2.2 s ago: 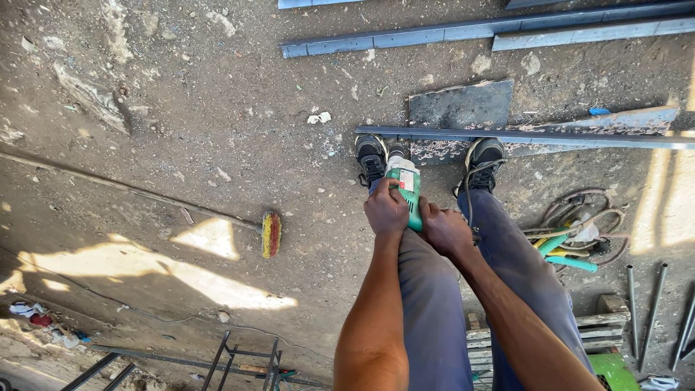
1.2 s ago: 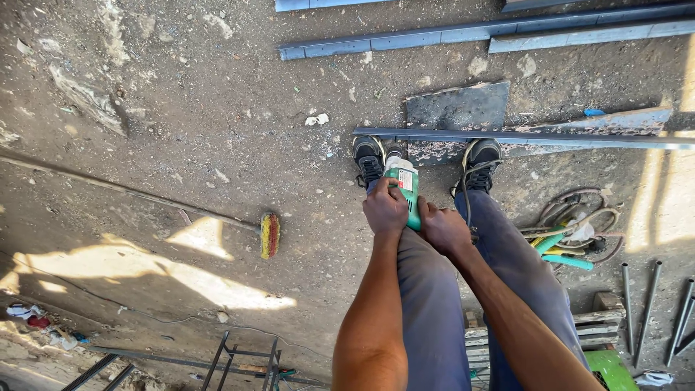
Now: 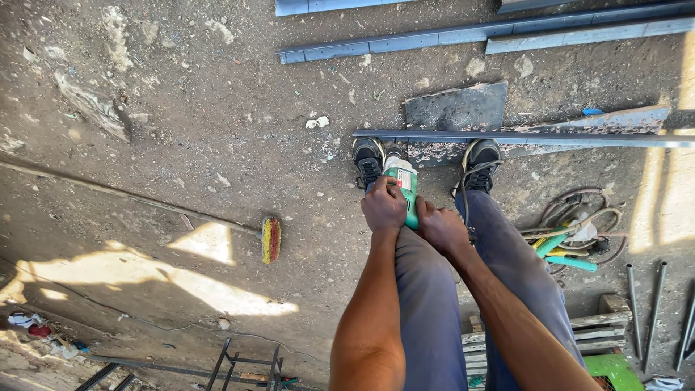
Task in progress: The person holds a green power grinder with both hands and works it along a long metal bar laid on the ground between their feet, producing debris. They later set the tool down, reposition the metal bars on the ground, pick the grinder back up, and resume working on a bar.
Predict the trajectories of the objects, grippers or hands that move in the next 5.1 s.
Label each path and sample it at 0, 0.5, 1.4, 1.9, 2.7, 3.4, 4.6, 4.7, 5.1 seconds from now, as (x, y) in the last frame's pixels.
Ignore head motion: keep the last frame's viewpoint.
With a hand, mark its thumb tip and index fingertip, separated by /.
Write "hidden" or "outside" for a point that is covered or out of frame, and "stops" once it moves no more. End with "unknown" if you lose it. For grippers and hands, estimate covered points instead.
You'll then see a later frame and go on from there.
right hand: (425, 223)/(425, 215) (426, 222)/(426, 216) (427, 222)/(422, 205) (423, 222)/(420, 204) (425, 222)/(421, 207) (421, 222)/(417, 199) stops

